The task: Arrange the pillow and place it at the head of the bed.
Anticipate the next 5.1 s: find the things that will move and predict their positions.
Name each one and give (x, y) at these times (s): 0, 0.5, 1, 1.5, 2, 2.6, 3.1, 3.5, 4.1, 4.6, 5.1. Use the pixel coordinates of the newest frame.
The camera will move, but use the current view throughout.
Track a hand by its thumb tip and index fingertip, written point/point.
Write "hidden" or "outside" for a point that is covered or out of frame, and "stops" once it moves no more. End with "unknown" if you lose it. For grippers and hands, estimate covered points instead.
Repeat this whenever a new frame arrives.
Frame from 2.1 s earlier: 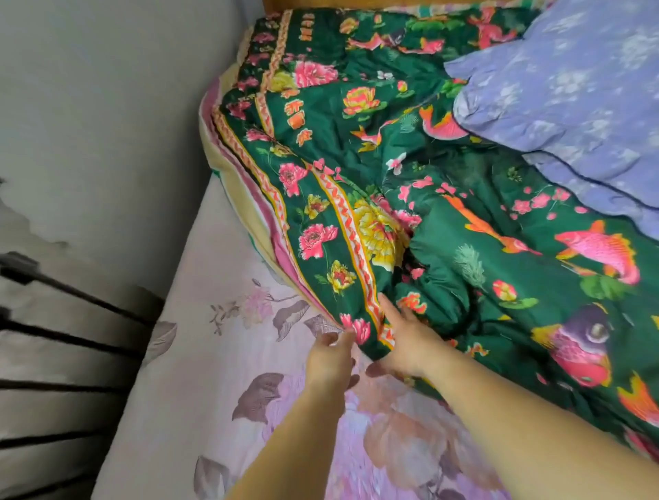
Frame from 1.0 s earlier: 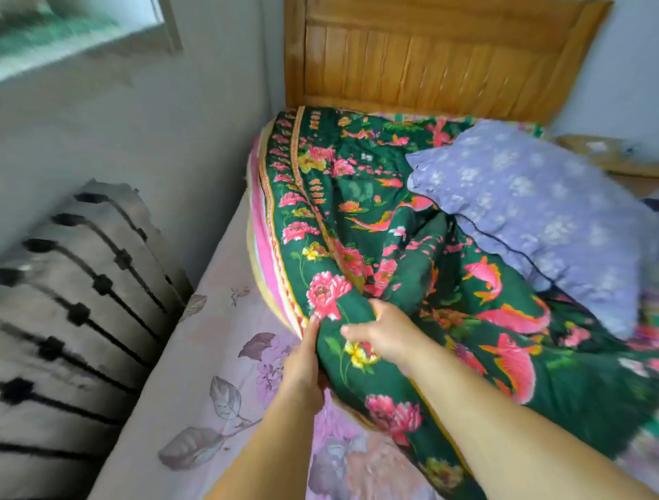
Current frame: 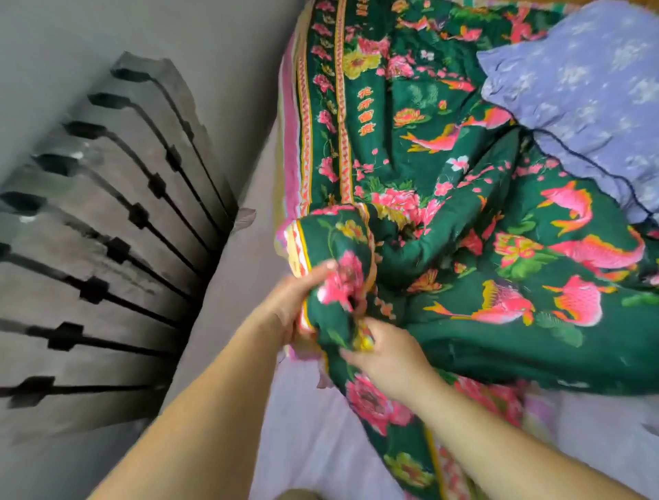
green quilt with koi and flower print: (474, 196) (476, 185) (448, 185) (420, 175) (395, 180) (445, 195) (468, 221) (483, 231) (512, 217) (505, 244) (492, 268)
left hand: (342, 267)/(344, 281) (254, 236)/(218, 232) (301, 384)/(308, 335) (258, 322)/(238, 294) (146, 295)/(107, 267) (357, 364)/(354, 321) (454, 385)/(432, 348) (438, 400)/(429, 386) (462, 426)/(455, 397) outside outside
right hand: (339, 346)/(343, 335) (260, 350)/(266, 330) (275, 288)/(324, 245) (270, 239)/(267, 235) (188, 246)/(189, 227) (473, 344)/(463, 318) (503, 333)/(490, 307) (510, 372)/(521, 356) (562, 379)/(586, 364) outside outside

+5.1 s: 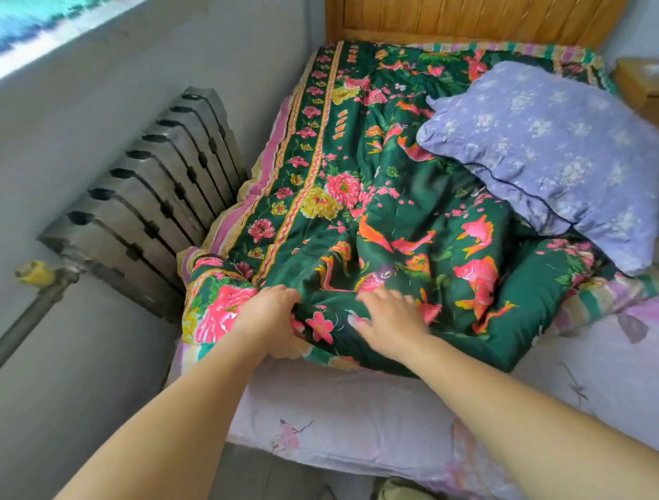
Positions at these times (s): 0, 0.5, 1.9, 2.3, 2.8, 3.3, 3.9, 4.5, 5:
green quilt with koi and flower print: (417, 206) (407, 200) (403, 213) (403, 213) (403, 213) (398, 241) (412, 239) (482, 233) (532, 244)
left hand: (297, 329)/(294, 307) (286, 334)/(270, 274) (313, 337)/(323, 314) (490, 353)/(490, 330) (544, 341)/(545, 325) (517, 342)/(516, 304) (592, 362)/(572, 310) outside outside
right hand: (350, 316)/(357, 290) (312, 307)/(319, 286) (461, 361)/(464, 363) (618, 360)/(610, 363) (640, 367)/(629, 365) (568, 317)/(555, 308) (639, 319)/(619, 313) outside outside

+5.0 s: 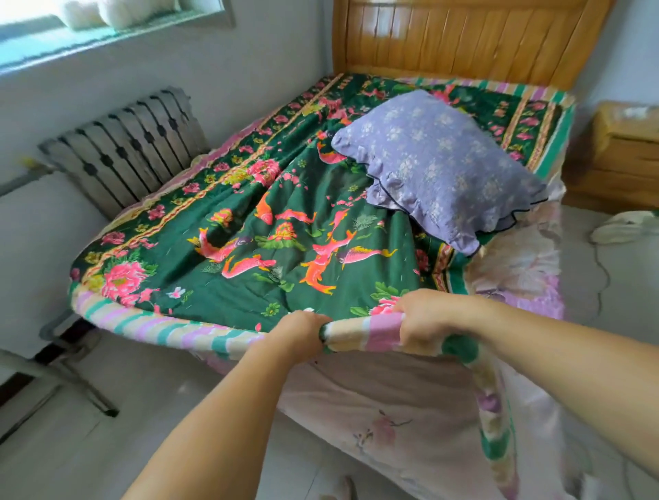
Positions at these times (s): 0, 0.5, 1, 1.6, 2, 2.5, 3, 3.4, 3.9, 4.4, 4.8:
green quilt with koi and flower print: (314, 201) (325, 212) (319, 210) stops
left hand: (320, 338)/(330, 331) (344, 368)/(346, 356) (343, 335)/(360, 325) (471, 332)/(470, 319) (608, 355)/(595, 339) (631, 274)/(614, 258) (544, 203)/(530, 200) (515, 187)/(497, 190) (501, 153)/(486, 158) (516, 135)/(497, 138) (527, 103)/(516, 103)
right hand: (411, 341)/(407, 338) (443, 377)/(442, 370) (447, 334)/(440, 329) (581, 342)/(563, 340) outside outside (611, 190)/(601, 197) (565, 177)/(555, 180) (557, 136)/(548, 143) (571, 112)/(562, 119) (576, 93)/(567, 101)

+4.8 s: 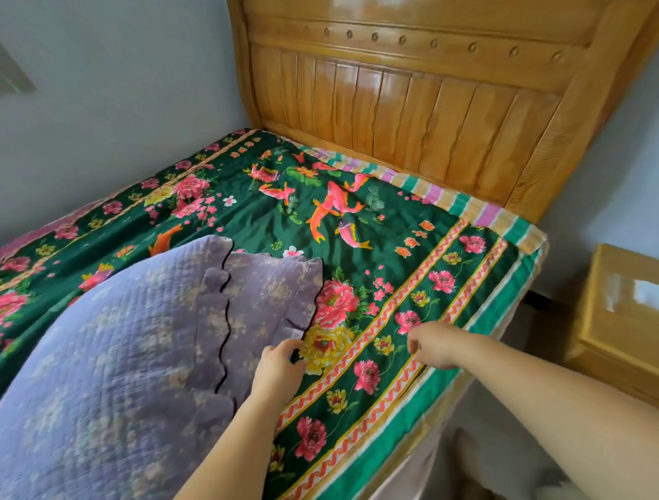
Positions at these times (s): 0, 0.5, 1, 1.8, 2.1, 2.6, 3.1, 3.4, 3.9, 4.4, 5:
green quilt with koi and flower print: (206, 222) (206, 222) (206, 222) (206, 222) (280, 224) (284, 209) (288, 207) (294, 196) (280, 208) (250, 315) (250, 315)
left hand: (302, 355)/(299, 335) (375, 270)/(368, 259) (353, 238)/(346, 230) (323, 194)/(309, 192) (324, 197)/(309, 196) (324, 198)/(310, 199) (324, 196)/(310, 197) (324, 199)/(311, 201) (323, 201)/(312, 203) (323, 197)/(309, 198) (372, 217)/(347, 213)
right hand: (422, 349)/(410, 351) (444, 252)/(437, 261) (390, 209)/(384, 212) (358, 190)/(354, 182) (343, 172)/(347, 166) (304, 181)/(300, 172) (338, 166)/(346, 166) (338, 154)/(336, 154) (309, 175)/(307, 169) (348, 185)/(349, 176) (406, 209)/(401, 202)

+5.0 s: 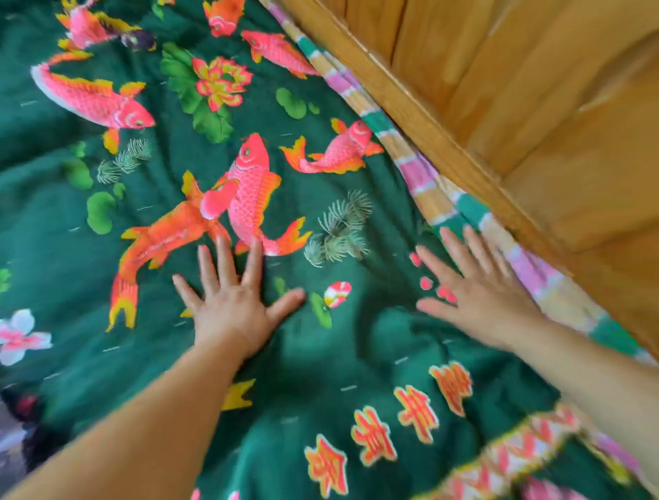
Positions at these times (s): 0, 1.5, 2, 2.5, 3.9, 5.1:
green quilt with koi and flower print: (144, 289) outside outside hidden hidden hidden
lavender floral ruffled pillow: (12, 443) (12, 443) (12, 443) (12, 443) (12, 443) outside
left hand: (306, 287)/(252, 233) outside outside outside outside unknown
right hand: (419, 301)/(419, 243) outside outside outside outside unknown

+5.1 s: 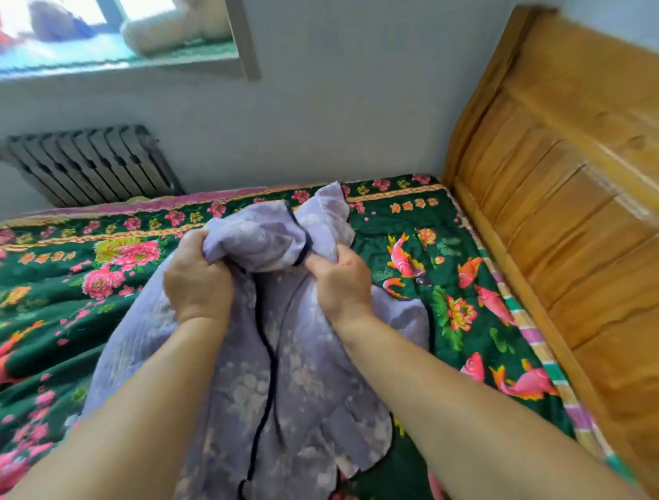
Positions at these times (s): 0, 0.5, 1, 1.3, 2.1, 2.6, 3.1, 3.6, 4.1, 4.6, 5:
lavender floral ruffled pillow: (185, 356) (490, 206) (536, 273) (519, 279) (480, 185) (388, 224) (323, 281) (337, 292) (348, 291) (413, 180) (423, 198)
lavender floral ruffled pillow: (329, 361) outside outside (605, 347) stops
left hand: (212, 246)/(212, 233) (531, 153)/(537, 125) (528, 315)/(561, 294) (507, 302)/(512, 261) unknown
right hand: (305, 256)/(319, 273) (608, 177)/(614, 188) (647, 251)/(630, 283) (582, 258)/(646, 285) (503, 166)/(512, 106) (453, 290)/(478, 272) (379, 311)/(382, 311) (381, 269)/(393, 266) (367, 261)/(375, 256) (438, 148)/(443, 142) (467, 202)/(481, 204)

